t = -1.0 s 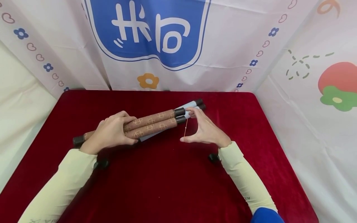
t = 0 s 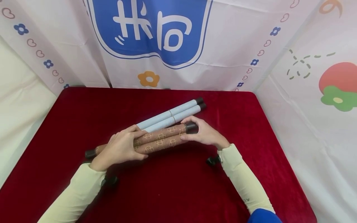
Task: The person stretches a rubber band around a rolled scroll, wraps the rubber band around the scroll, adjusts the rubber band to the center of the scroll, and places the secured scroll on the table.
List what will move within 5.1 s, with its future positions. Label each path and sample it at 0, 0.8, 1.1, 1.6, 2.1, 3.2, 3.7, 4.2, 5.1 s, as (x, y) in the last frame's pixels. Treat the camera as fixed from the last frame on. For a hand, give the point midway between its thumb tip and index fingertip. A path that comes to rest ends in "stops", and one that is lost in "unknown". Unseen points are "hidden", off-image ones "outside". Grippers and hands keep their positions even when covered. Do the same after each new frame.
brown patterned rolled scroll: (143, 142) (144, 144) (145, 145) (146, 148) (147, 149) (146, 133) (151, 138) (151, 138) (152, 145)
thin tan rubber band: (185, 128) (183, 131) (183, 132) (182, 132) (176, 130) (183, 128) (181, 132) (187, 127) (187, 125)
left hand: (143, 145) (146, 146) (145, 145) (147, 150) (158, 147) (171, 119) (177, 123) (174, 113) (179, 122)
right hand: (177, 130) (179, 134) (182, 138) (179, 137) (170, 129) (178, 142) (171, 148) (183, 141) (184, 128)

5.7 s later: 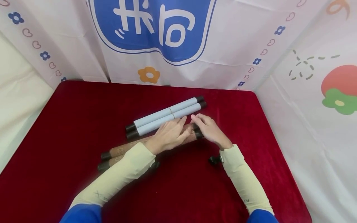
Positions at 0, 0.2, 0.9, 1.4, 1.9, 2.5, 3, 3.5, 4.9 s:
brown patterned rolled scroll: (152, 146) (151, 146) (150, 144) (150, 144) (152, 143) (151, 143) (152, 143) (152, 143) (161, 140)
thin tan rubber band: (190, 125) (189, 125) (184, 128) (183, 129) (183, 128) (181, 128) (179, 129) hidden hidden
left hand: (183, 124) (188, 127) (183, 131) (180, 134) (182, 134) (181, 134) (184, 132) (181, 132) (176, 139)
right hand: (187, 120) (187, 117) (190, 115) (190, 115) (191, 114) (191, 114) (191, 113) (191, 112) (200, 114)

